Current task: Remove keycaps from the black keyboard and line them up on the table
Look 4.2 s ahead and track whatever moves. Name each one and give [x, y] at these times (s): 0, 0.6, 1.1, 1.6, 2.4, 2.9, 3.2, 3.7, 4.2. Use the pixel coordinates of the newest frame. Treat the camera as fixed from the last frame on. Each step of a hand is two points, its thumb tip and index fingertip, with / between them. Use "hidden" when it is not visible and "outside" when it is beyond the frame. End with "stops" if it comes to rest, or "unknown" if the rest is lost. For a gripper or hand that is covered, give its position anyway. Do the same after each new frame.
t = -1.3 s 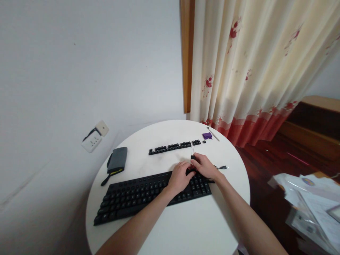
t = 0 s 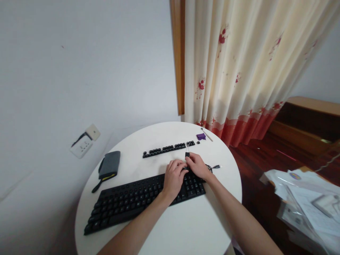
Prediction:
wire keycap puller with black handle: [188, 154] [189, 152] [219, 142] [227, 141] [222, 140] [221, 140] [220, 140] [196, 150] [191, 163]
black keycap: [186, 168] [187, 167] [188, 159] [201, 146] [200, 141] stops
left hand: [186, 170]/[188, 167] [186, 168]/[187, 166] [190, 161]/[191, 160] [204, 148]/[204, 147] [203, 143]/[201, 141] [202, 142]/[201, 141] [202, 143]/[201, 141] [188, 148]/[190, 149] [192, 173]/[190, 171]
right hand: [186, 157]/[188, 163] [187, 154]/[188, 161] [217, 142]/[212, 146] [225, 142]/[219, 145] [220, 141]/[215, 145] [220, 141]/[215, 145] [219, 140]/[214, 145] [195, 153]/[195, 154] [191, 166]/[194, 168]

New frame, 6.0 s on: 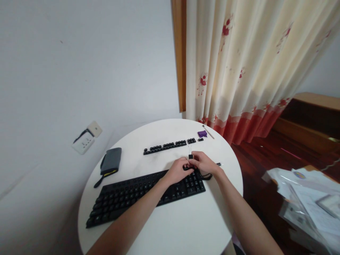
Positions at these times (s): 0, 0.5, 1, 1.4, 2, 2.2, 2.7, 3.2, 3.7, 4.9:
wire keycap puller with black handle: [191, 157] [193, 151] [200, 144] [226, 139] [225, 138] [225, 138] [221, 139] [197, 152] [192, 167] [197, 159]
black keycap: hidden [189, 161] [189, 155] [204, 145] [204, 137] stops
left hand: [193, 170]/[193, 169] [190, 164]/[192, 161] [189, 157]/[190, 154] [206, 148]/[206, 146] [207, 139]/[205, 138] [206, 139]/[205, 137] [203, 132]/[202, 132] [190, 164]/[193, 163] [194, 170]/[194, 170] [196, 167]/[195, 169]
right hand: [189, 161]/[193, 163] [190, 154]/[191, 155] [198, 145]/[198, 148] [224, 138]/[221, 142] [222, 138]/[220, 141] [222, 138]/[219, 140] [218, 138]/[216, 141] [196, 157]/[196, 159] [196, 168]/[198, 169] [194, 164]/[197, 165]

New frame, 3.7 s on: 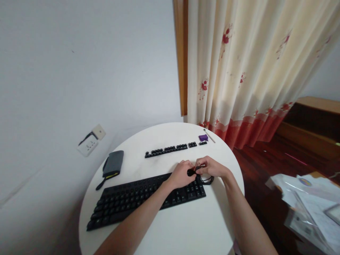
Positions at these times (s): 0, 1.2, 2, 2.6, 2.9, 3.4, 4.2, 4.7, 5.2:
wire keycap puller with black handle: [192, 171] [197, 163] [194, 163] [194, 155] [194, 154] [210, 144] [235, 143] [233, 142] [232, 142]
black keycap: hidden hidden hidden [192, 165] [191, 164] [190, 154] [207, 141] stops
left hand: [195, 174]/[195, 175] [197, 171]/[196, 173] [197, 174]/[195, 175] [194, 167]/[193, 164] [192, 167]/[194, 164] [191, 156]/[192, 153] [209, 143]/[208, 142] stops
right hand: [197, 172]/[199, 173] [195, 168]/[197, 169] [194, 167]/[198, 170] [192, 159]/[195, 161] [191, 158]/[193, 160] [207, 145]/[206, 148] [232, 142]/[227, 145] [230, 141]/[226, 144] [229, 141]/[225, 144]

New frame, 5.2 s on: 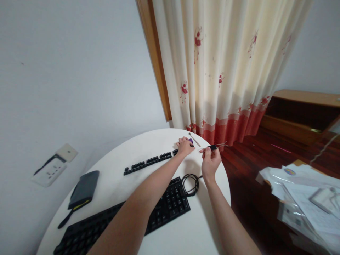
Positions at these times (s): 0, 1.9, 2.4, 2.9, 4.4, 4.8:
wire keycap puller with black handle: [213, 147] [196, 146] [195, 146] [200, 137] [130, 199] [130, 199]
black keyboard: [127, 221] [133, 223] [134, 223] [139, 219] [169, 207] [169, 207]
left hand: [196, 147]/[193, 146] [58, 239]/[73, 224] [61, 240]/[73, 225] [71, 231]/[84, 222] [112, 230]/[115, 229] [111, 229]/[116, 228]
right hand: [209, 147]/[206, 151] [197, 150]/[193, 146] [196, 150]/[191, 147] [196, 138]/[196, 140] [125, 200]/[125, 205] [125, 200]/[126, 205]

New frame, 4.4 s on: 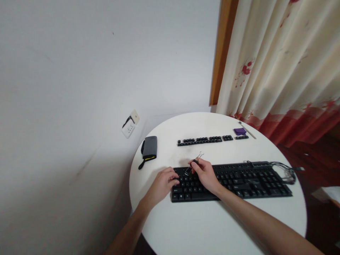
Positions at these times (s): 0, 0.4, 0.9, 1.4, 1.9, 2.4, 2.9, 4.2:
wide black keycap: [175, 178] [175, 179] [174, 148] [179, 147] stops
left hand: [178, 181]/[180, 181] [177, 180]/[180, 180] [175, 149]/[175, 149] [181, 149]/[181, 148] [180, 149]/[180, 146] [179, 150]/[176, 142] stops

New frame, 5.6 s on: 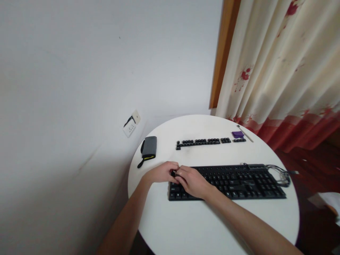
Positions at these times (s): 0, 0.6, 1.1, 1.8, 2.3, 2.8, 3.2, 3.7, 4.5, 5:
wire keycap puller with black handle: [174, 173] [184, 163] [194, 159] [199, 157] [207, 153] [205, 153] [205, 154] [204, 155] stops
black keycap: hidden hidden [187, 168] [192, 169] [184, 148] [183, 150] [182, 149] stops
left hand: [180, 183]/[176, 178] [181, 179]/[180, 176] [188, 170]/[189, 168] [192, 171]/[194, 169] [185, 150]/[186, 148] [185, 153]/[185, 149] [185, 152]/[183, 141] [184, 150]/[181, 140] [184, 150]/[180, 140] [178, 152]/[173, 150]
right hand: [178, 178]/[176, 181] [182, 165]/[183, 173] [192, 159]/[191, 164] [196, 158]/[197, 165] [204, 152]/[202, 158] [203, 152]/[201, 159] [202, 153]/[200, 160] [201, 154]/[200, 161] stops

